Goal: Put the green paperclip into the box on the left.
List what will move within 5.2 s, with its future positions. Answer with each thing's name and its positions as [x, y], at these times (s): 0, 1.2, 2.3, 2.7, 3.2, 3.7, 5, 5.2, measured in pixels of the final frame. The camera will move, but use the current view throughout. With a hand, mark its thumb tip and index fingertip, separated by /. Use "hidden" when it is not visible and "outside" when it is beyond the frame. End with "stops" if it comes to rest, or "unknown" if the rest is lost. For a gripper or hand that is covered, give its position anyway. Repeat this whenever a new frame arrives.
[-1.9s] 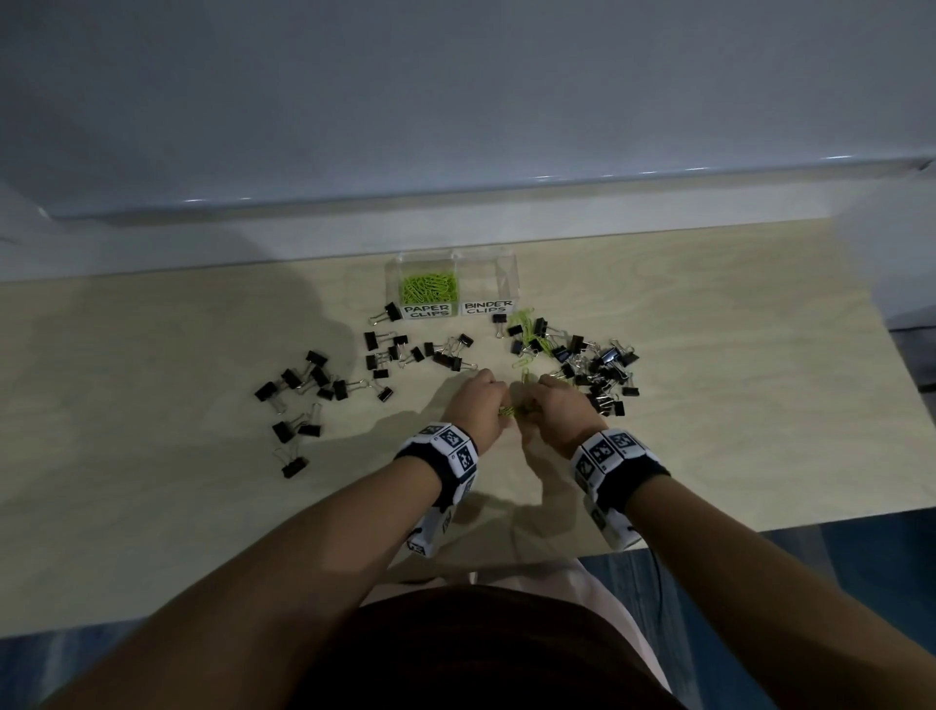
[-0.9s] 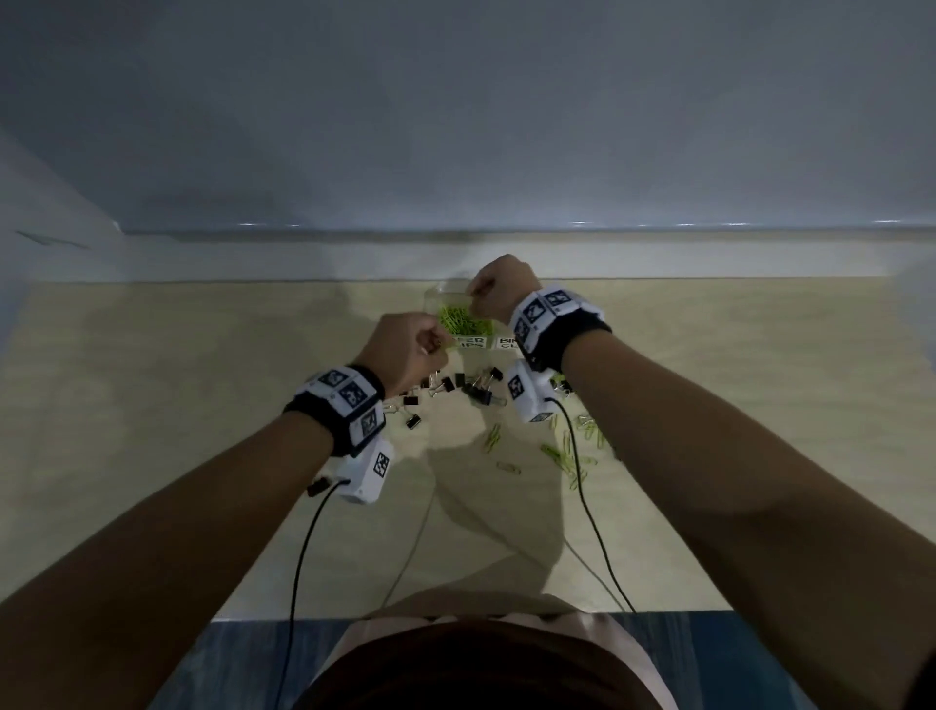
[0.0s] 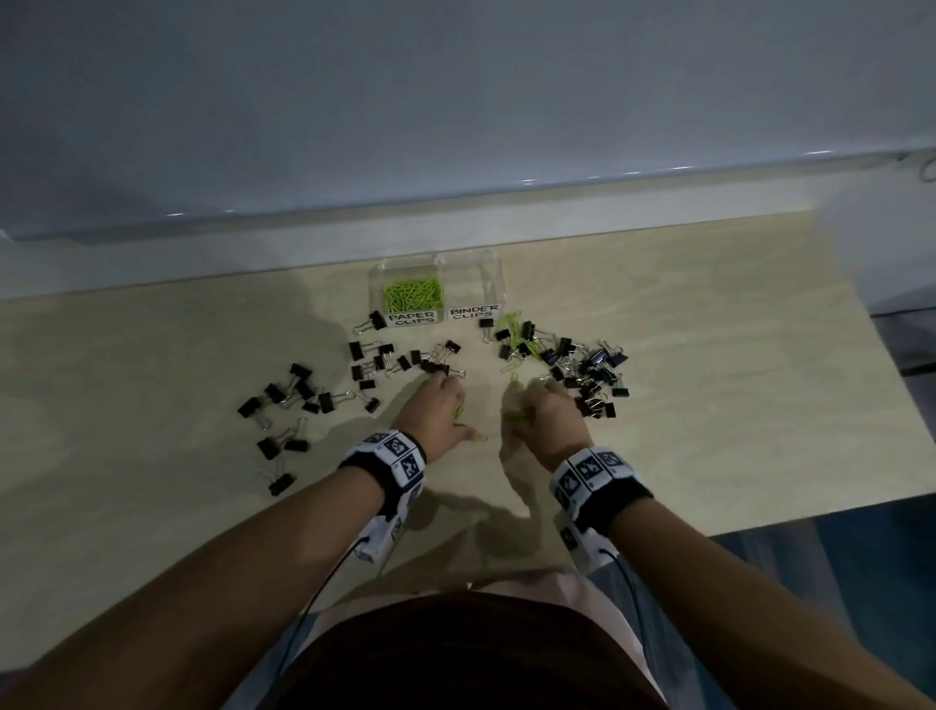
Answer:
bunch of green paperclips: [515, 417] [511, 406] [511, 406] [511, 406] [511, 406] [511, 406] [484, 409] [484, 411]
left hand: [480, 432]/[460, 401] [488, 356]/[492, 345] [508, 362]/[518, 320] [501, 385]/[508, 359] [496, 367]/[523, 337] [487, 357]/[519, 323] [438, 384]/[462, 344] [450, 390]/[471, 350]
right hand: [522, 422]/[526, 406] [533, 392]/[517, 377] [584, 358]/[588, 357] [537, 379]/[529, 357] [534, 355]/[528, 341] [529, 364]/[532, 352] [510, 391]/[495, 371] [501, 395]/[482, 359]

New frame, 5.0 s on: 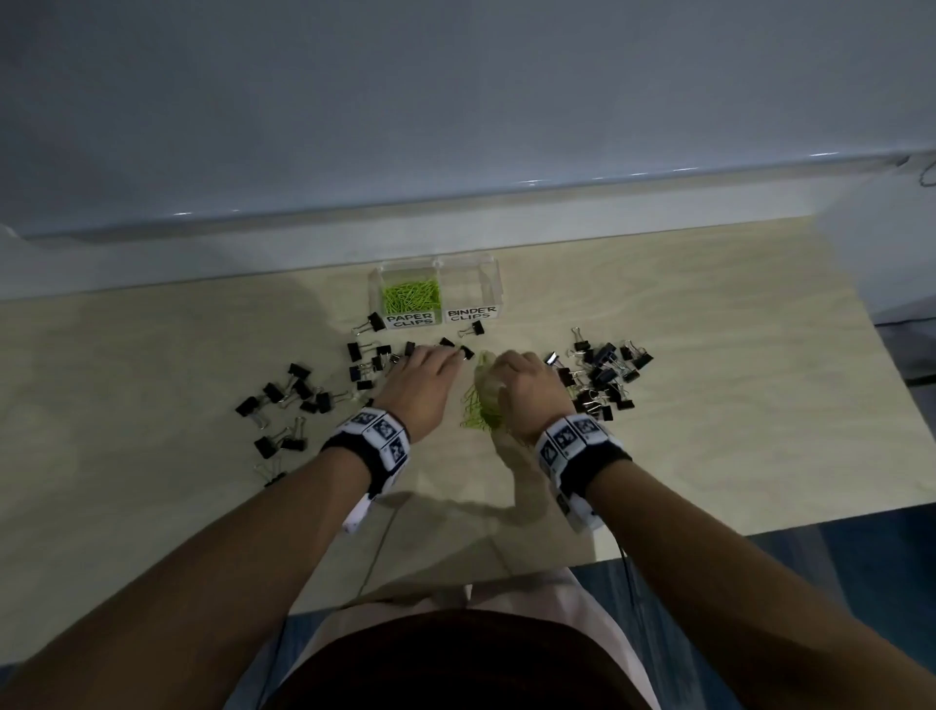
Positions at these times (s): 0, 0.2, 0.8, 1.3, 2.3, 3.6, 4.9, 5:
bunch of green paperclips: [480, 410] [480, 412] [484, 418] [484, 418] [485, 410] [529, 433] [490, 415] [488, 414]
left hand: [436, 385]/[460, 346] [448, 392]/[469, 352] [422, 405]/[440, 373] [423, 399]/[432, 368] [461, 411]/[455, 407] [538, 392]/[576, 368] [462, 442]/[482, 386] [467, 430]/[486, 390]
right hand: [507, 394]/[492, 374] [498, 397]/[480, 361] [459, 383]/[439, 362] [539, 409]/[493, 384] [513, 419]/[515, 415] [587, 411]/[590, 396] [499, 465]/[502, 420] [496, 451]/[494, 416]

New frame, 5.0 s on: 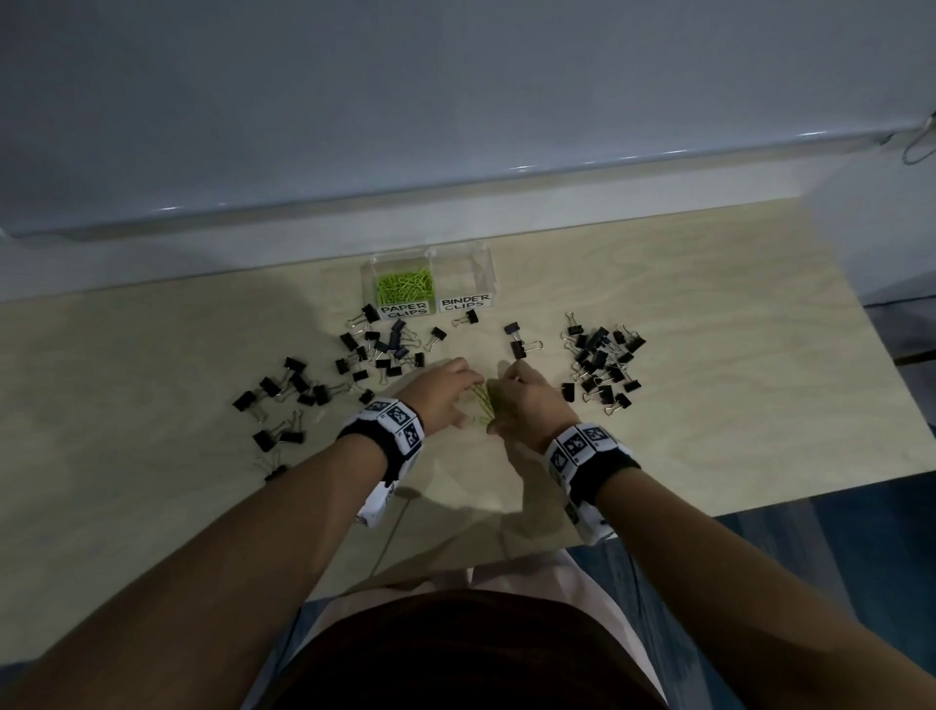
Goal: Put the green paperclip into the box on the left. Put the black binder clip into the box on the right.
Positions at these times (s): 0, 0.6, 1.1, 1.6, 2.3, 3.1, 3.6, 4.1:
pinch of green paperclips: hidden [492, 399] [452, 313] hidden hidden hidden hidden hidden
small bunch of green paperclips: hidden hidden [482, 403] [482, 403] [516, 415] [456, 330] [416, 275] hidden
left hand: [464, 418]/[482, 377] [475, 402]/[468, 389] [406, 323]/[401, 333] [406, 286]/[401, 276] [496, 408]/[484, 402] [449, 403]/[453, 389] [405, 394]/[418, 358] [389, 274]/[393, 260]
right hand: [493, 437]/[490, 403] [503, 421]/[502, 408] [458, 310]/[454, 310] [468, 288]/[455, 288] [527, 418]/[527, 414] [532, 448]/[520, 426] [429, 279]/[416, 279] [476, 322]/[452, 318]

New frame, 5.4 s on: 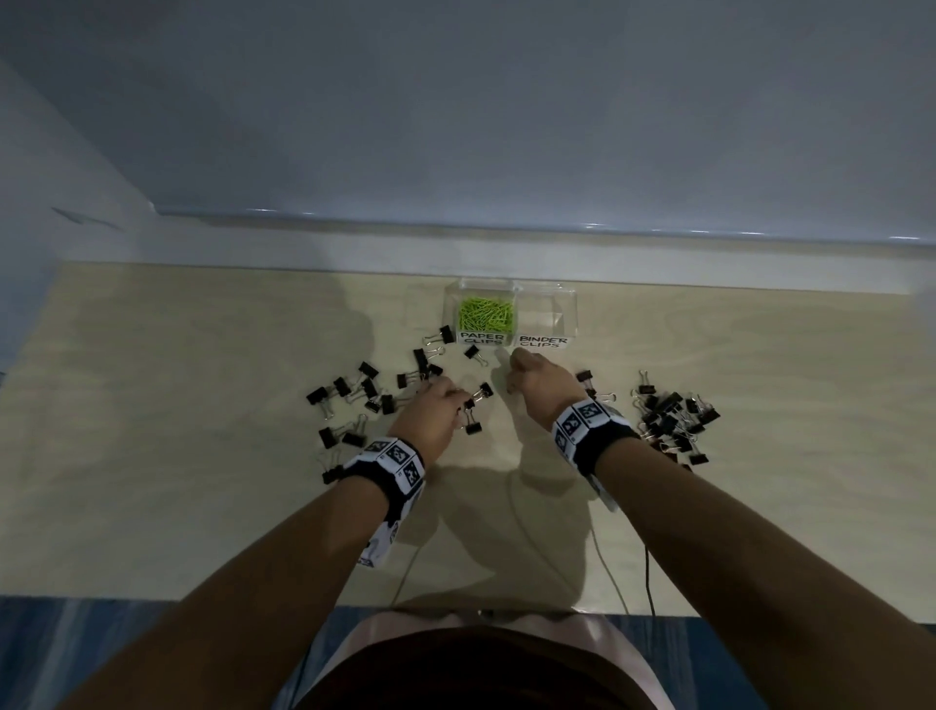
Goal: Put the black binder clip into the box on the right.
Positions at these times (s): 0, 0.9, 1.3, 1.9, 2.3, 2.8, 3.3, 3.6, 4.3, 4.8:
black binder clip: [591, 398] [591, 398] [591, 398] [596, 409] [560, 315] hidden hidden hidden hidden hidden
handful of black binder clips: hidden hidden hidden hidden hidden hidden [615, 421] [581, 433] [562, 410] [537, 291]
handful of black binder clips: hidden hidden hidden hidden hidden hidden [639, 417] [626, 426] [627, 422] [564, 315]
left hand: [452, 415]/[468, 391] [446, 422]/[460, 402] [462, 432]/[460, 413] [459, 425]/[467, 408] [465, 413]/[457, 413] [546, 306]/[543, 315] [611, 478]/[623, 393] [587, 457]/[585, 416] [568, 426]/[566, 412] [556, 300]/[537, 288]
right hand: [529, 391]/[514, 382] [572, 320]/[564, 306] [594, 417]/[571, 374] [593, 412]/[593, 412] [558, 325]/[561, 325] [683, 368]/[676, 351] [620, 432]/[634, 399] [620, 444]/[609, 405] [616, 436]/[618, 426] [573, 314]/[568, 296]

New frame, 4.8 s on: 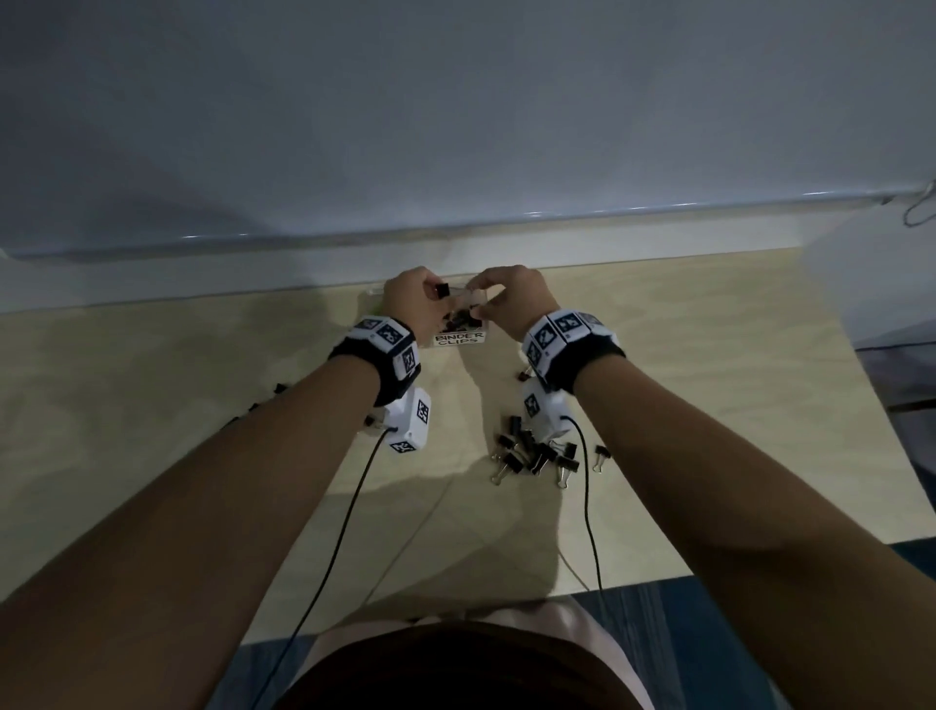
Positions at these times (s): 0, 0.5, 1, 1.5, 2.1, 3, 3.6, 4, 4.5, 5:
handful of black binder clips: hidden [517, 426] [498, 446] [478, 416] [436, 314] hidden hidden hidden hidden hidden
handful of black binder clips: hidden hidden [552, 419] [554, 417] [464, 294] hidden hidden hidden hidden hidden
handful of black binder clips: hidden hidden hidden [545, 459] [545, 459] [570, 458] [548, 437] [539, 403] hidden hidden
black binder clip: hidden hidden hidden hidden hidden [539, 457] [488, 431] [488, 431] [488, 431] [484, 453]
left hand: [461, 296]/[443, 286] [517, 493]/[534, 424] [495, 453]/[497, 434] [483, 423]/[478, 417] [438, 322]/[443, 294] [535, 462]/[539, 437] [483, 418]/[478, 418] [465, 309]/[461, 308] [439, 309]/[444, 298] [461, 446]/[485, 438]
right hand: [479, 309]/[472, 292] [548, 402]/[510, 376] [553, 428]/[546, 422] [556, 425]/[548, 410] [475, 307]/[463, 289] [560, 477]/[566, 451] [544, 449]/[543, 444] [533, 416]/[526, 414] [523, 345]/[493, 329] [544, 453]/[519, 439]

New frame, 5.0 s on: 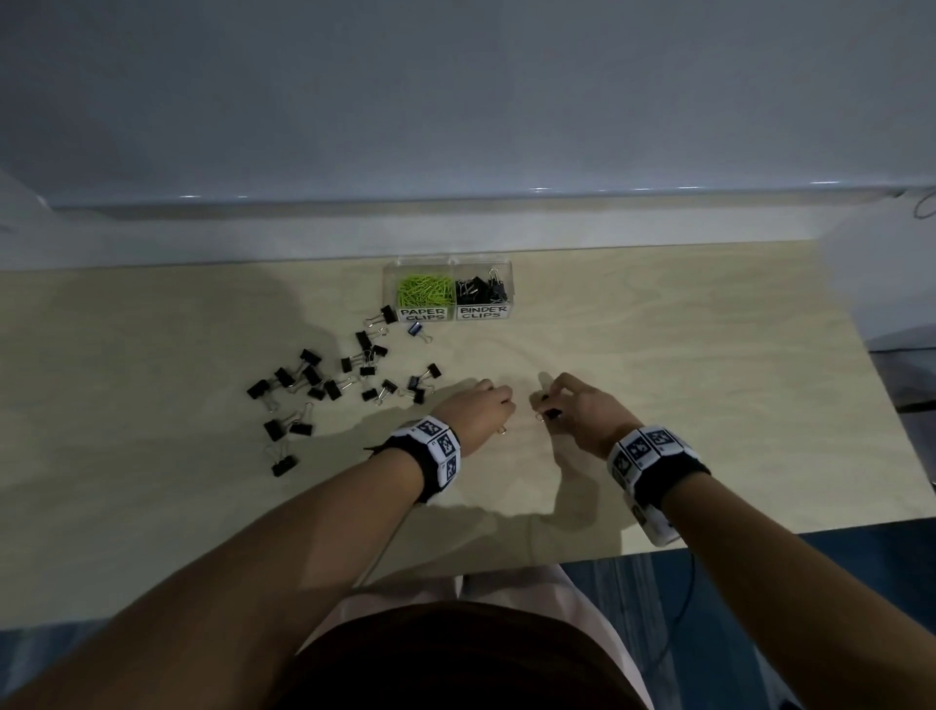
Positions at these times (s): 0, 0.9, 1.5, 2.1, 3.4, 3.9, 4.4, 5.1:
black binder clips: [550, 413] [523, 406] [518, 302] hidden hidden hidden hidden hidden
black binder clip: [503, 423] [419, 400] [461, 325] hidden hidden hidden hidden hidden
black binder clips: hidden hidden hidden [373, 393] [371, 385] [427, 344] [485, 303] hidden
black binder clip: hidden hidden hidden hidden hidden [345, 388] [389, 374] [306, 413]
left hand: [482, 415]/[505, 409] [419, 401]/[417, 392] [469, 326]/[469, 323] [326, 378]/[320, 360] [351, 401]/[338, 385] [338, 394]/[337, 383] [394, 375]/[398, 372] [323, 420]/[320, 404]
right hand: [562, 425]/[537, 412] [519, 420]/[516, 408] [507, 311]/[509, 305] [420, 370]/[402, 357] [387, 404]/[375, 390] [411, 396]/[399, 373] [473, 315]/[476, 307] [468, 391]/[449, 387]

